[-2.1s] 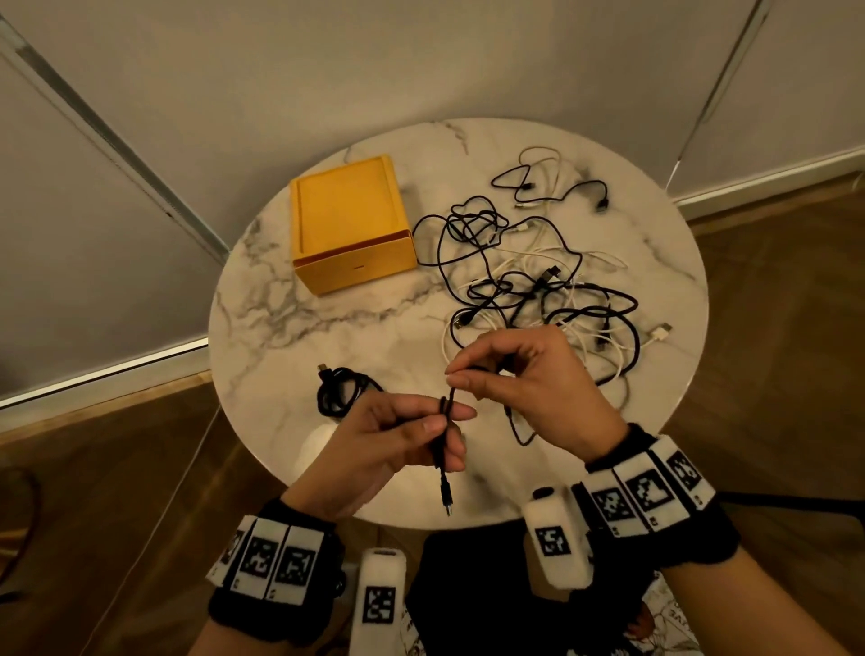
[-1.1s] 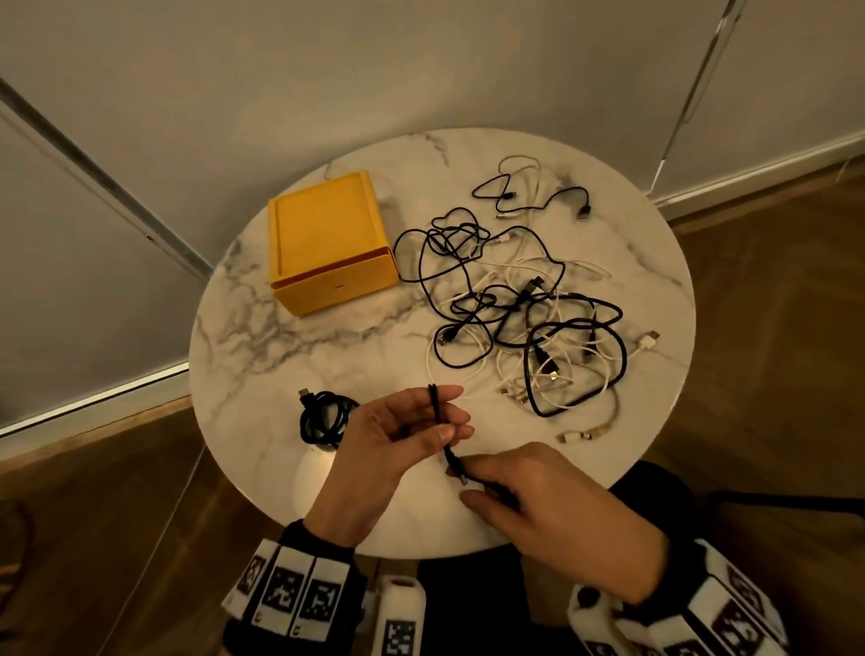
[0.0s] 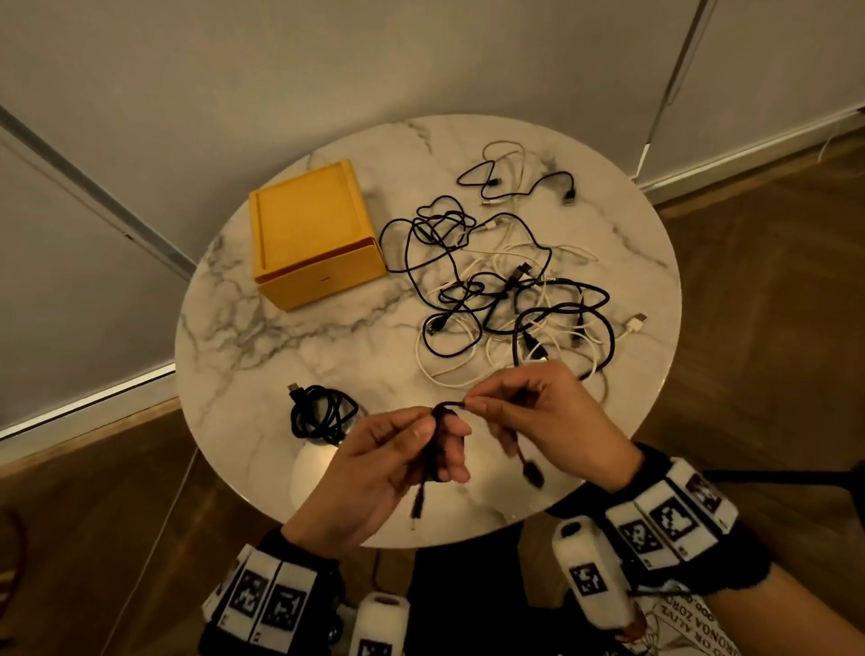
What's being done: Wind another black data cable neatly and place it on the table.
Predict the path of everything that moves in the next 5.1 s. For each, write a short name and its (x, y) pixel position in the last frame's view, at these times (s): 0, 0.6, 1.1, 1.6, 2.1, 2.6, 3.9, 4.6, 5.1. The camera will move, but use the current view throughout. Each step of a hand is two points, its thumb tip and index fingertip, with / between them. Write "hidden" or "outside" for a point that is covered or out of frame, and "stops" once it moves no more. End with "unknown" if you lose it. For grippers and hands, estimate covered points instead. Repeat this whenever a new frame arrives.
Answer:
short black data cable: (438, 436) (414, 410) (432, 446) (433, 426) (432, 431) (421, 449) (431, 435) (439, 429) (446, 441)
left hand: (434, 417)/(467, 426) (423, 392)/(429, 375) (441, 443)/(456, 432) (435, 439)/(451, 403) (443, 435)/(445, 411) (426, 442)/(443, 418) (430, 443)/(437, 425) (428, 428)/(434, 407) (440, 446)/(445, 434)
right hand: (472, 398)/(465, 405) (414, 462)/(435, 496) (447, 461)/(442, 477) (438, 433)/(448, 411) (481, 375)/(461, 401) (445, 431)/(428, 426) (448, 428)/(442, 424) (451, 426)/(456, 422) (460, 433)/(463, 431)

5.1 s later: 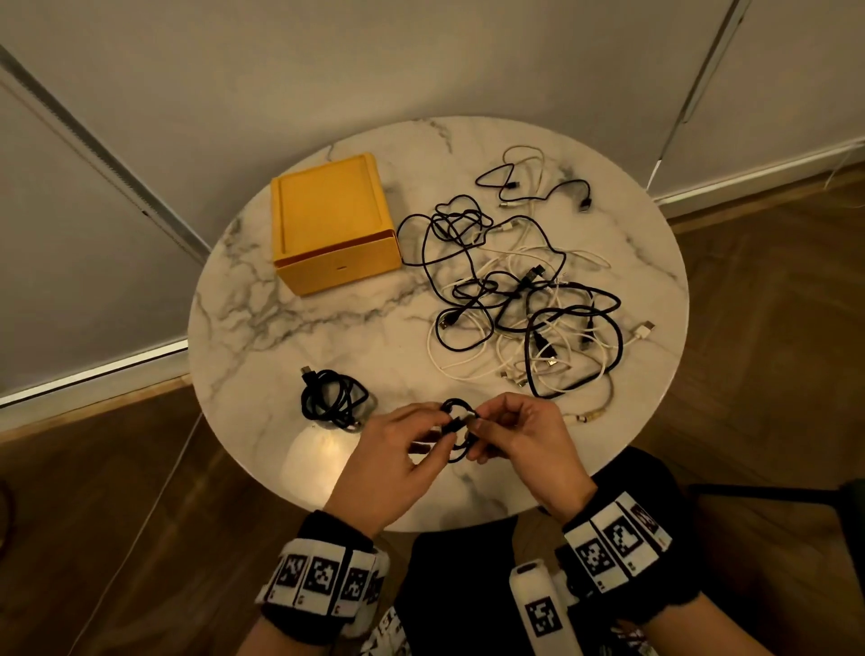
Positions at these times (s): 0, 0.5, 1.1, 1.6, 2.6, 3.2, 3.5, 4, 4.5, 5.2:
coiled black data cable: (333, 396) (333, 396) (333, 396) (333, 396) (333, 396) (333, 396) (333, 396) (333, 396) (333, 396) (311, 398)
short black data cable: (457, 429) (439, 442) (436, 441) (427, 446) (304, 440) (309, 434) (316, 434) (327, 439) (326, 433) (314, 429)
left hand: (452, 432)/(457, 422) (443, 446)/(428, 416) (409, 415)/(430, 405) (419, 441)/(403, 398) (303, 436)/(274, 412) (313, 439)/(306, 427) (317, 438)/(302, 425) (306, 479)/(318, 441) (325, 456)/(320, 444) (322, 443)/(304, 424)
right hand: (471, 422)/(473, 420) (452, 433)/(455, 430) (451, 438)/(453, 437) (442, 447)/(445, 446) (438, 448)/(432, 451) (439, 449)/(434, 453) (438, 453)/(432, 456) (438, 452)/(433, 457) (422, 444)/(413, 440) (315, 416)/(299, 400)

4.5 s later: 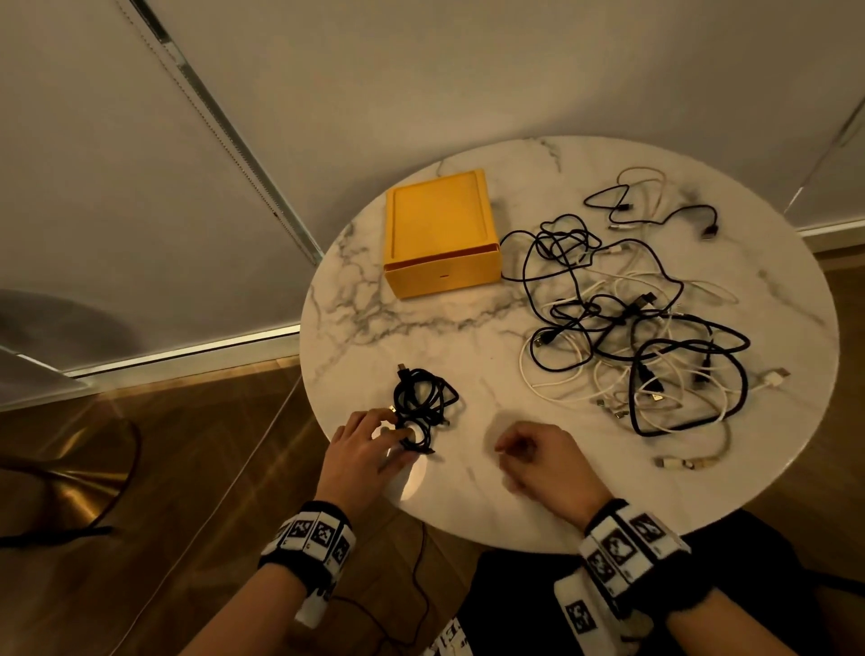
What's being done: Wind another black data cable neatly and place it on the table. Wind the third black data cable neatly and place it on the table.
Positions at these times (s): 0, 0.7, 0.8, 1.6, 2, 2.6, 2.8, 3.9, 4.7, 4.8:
coiled black data cable: (426, 394) (403, 396) (388, 400) (418, 403) stops
short black data cable: (414, 431) (402, 426) (385, 423) (409, 426) (423, 427) (423, 427) (423, 427) hidden hidden hidden
thin black USB cable: (651, 220) (651, 220) (651, 220) (651, 220) (651, 220) (651, 220) (651, 220) (656, 218) (644, 297) (620, 340)
left hand: (411, 453)/(407, 441) (409, 440)/(394, 419) (399, 441)/(385, 418) (443, 402)/(460, 398) (589, 462)/(600, 464) (598, 468)/(613, 471) (602, 431)/(621, 438) (648, 233)/(651, 227) (668, 255)/(653, 267) (651, 309)/(638, 317)
right hand: (508, 459)/(500, 454) (407, 413)/(394, 395) (397, 420)/(382, 404) (514, 406)/(509, 407) (688, 472)/(675, 473) (693, 476)/(684, 468) (661, 449)/(665, 467) (655, 393)/(654, 428) (692, 383)/(698, 433) (720, 344)/(713, 372)

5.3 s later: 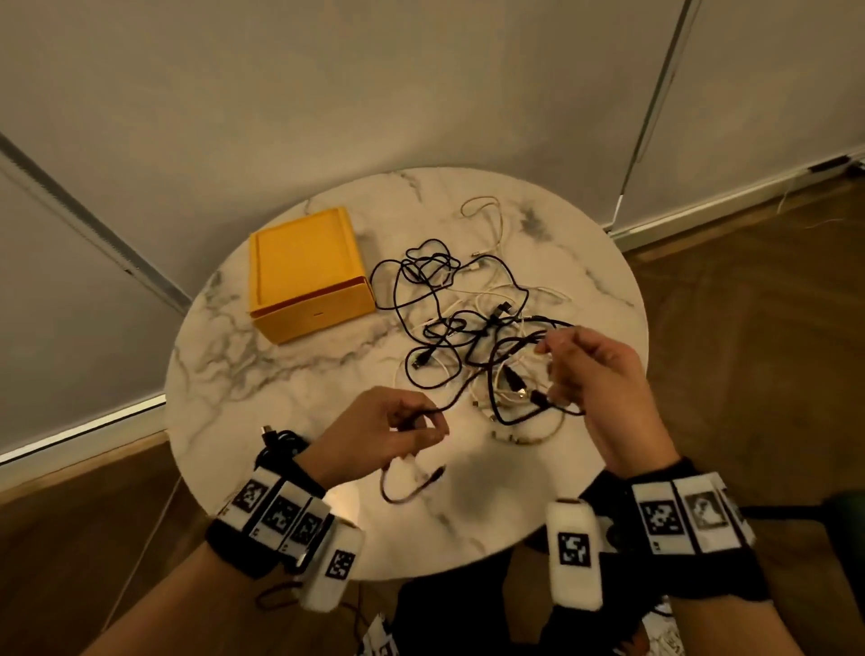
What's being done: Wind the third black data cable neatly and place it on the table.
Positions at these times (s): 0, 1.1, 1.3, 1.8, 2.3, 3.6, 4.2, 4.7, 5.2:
thin black USB cable: (457, 395) (417, 422) (449, 399) (436, 425) (422, 432) (404, 457) (412, 472) (407, 463) (387, 454)
left hand: (439, 429)/(441, 436) (423, 383)/(436, 397) (419, 387)/(429, 410) (399, 393)/(412, 380) (419, 417)/(431, 405) (410, 454)/(413, 447) (410, 463)/(439, 468) (408, 454)/(441, 457) (384, 434)/(400, 421)
right hand: (553, 338)/(537, 355) (448, 397)/(439, 363) (450, 398)/(459, 402) (432, 454)/(423, 452) (421, 457)/(417, 463) (401, 483)/(408, 498) (421, 434)/(424, 430) (420, 422)/(413, 422) (407, 452)/(393, 465)

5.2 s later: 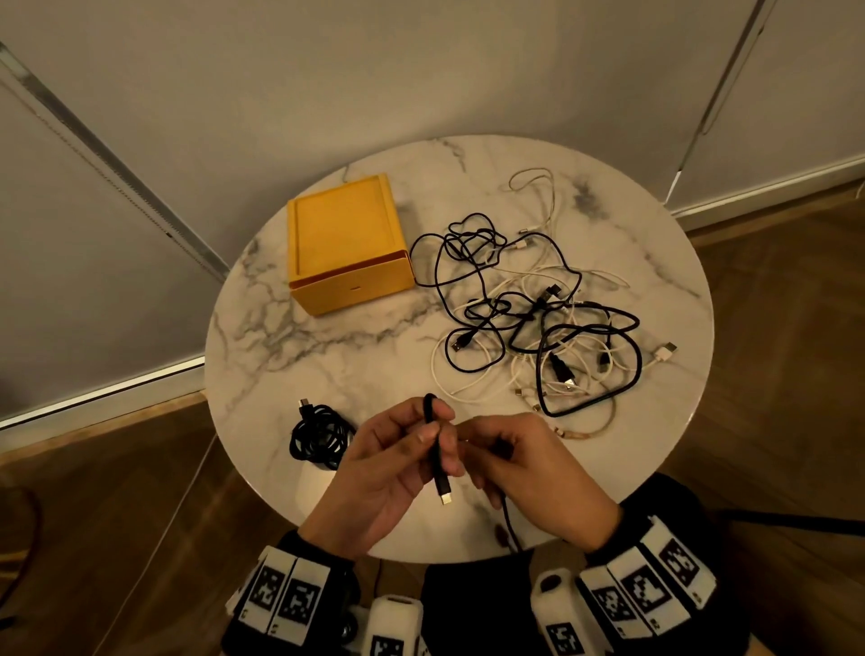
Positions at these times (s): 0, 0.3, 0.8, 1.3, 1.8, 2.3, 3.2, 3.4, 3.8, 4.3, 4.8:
thin black USB cable: (437, 444) (445, 452) (437, 446) (459, 488) (457, 471) (475, 468) (458, 439) (457, 441) (458, 435) (442, 423) (425, 444)
left hand: (436, 424)/(452, 410) (450, 458)/(469, 420) (438, 464)/(469, 415) (475, 475)/(488, 496) (450, 439)/(463, 456) (458, 447)/(475, 436) (442, 429)/(454, 425) (445, 424)/(457, 416) (442, 415)/(455, 382) (423, 400)/(432, 386) (411, 417)/(419, 402)
right hand: (455, 441)/(440, 454) (455, 469)/(469, 498) (448, 497)/(444, 495) (475, 473)/(480, 464) (457, 442)/(475, 463) (464, 414)/(470, 443) (480, 417)/(483, 409) (475, 420)/(470, 422) (445, 446)/(458, 463) (453, 439)/(445, 430) (457, 445)/(436, 462)

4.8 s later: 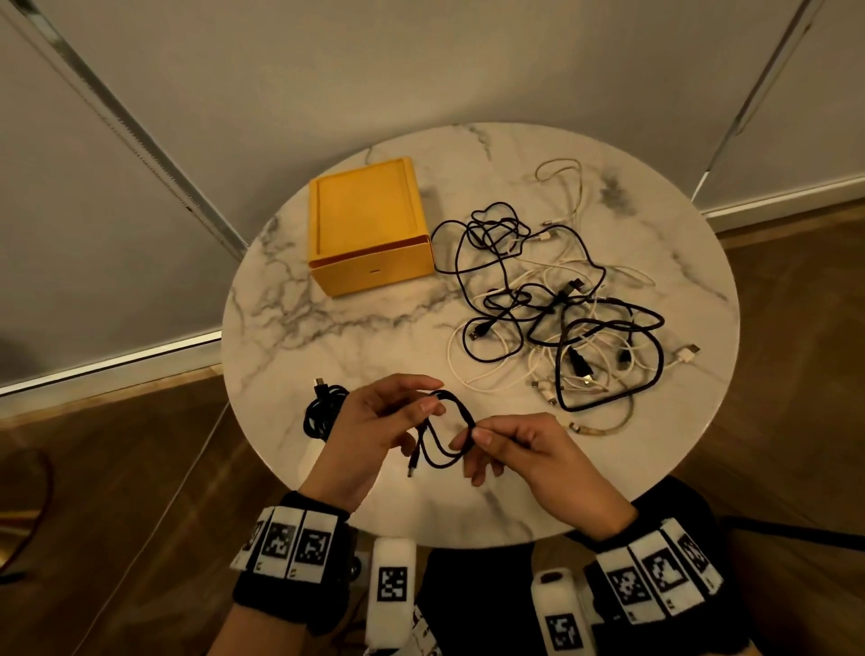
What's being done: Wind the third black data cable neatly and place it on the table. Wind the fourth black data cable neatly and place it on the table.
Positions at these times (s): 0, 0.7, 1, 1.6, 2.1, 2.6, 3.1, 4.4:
thin black USB cable: (443, 429) (465, 413) (481, 417) (507, 391) (489, 392) (432, 478) (332, 410) (334, 413)
left hand: (430, 401)/(438, 386) (449, 408)/(455, 380) (464, 405)/(467, 378) (492, 370)/(503, 350) (476, 363)/(485, 352) (409, 461)/(416, 450) (305, 401)/(308, 392) (470, 448)/(478, 451)
right hand: (475, 432)/(453, 447) (502, 409)/(497, 403) (514, 406)/(501, 397) (521, 392)/(511, 402) (511, 403)/(486, 390) (460, 493)/(452, 472) (461, 431)/(455, 435) (547, 456)/(534, 455)

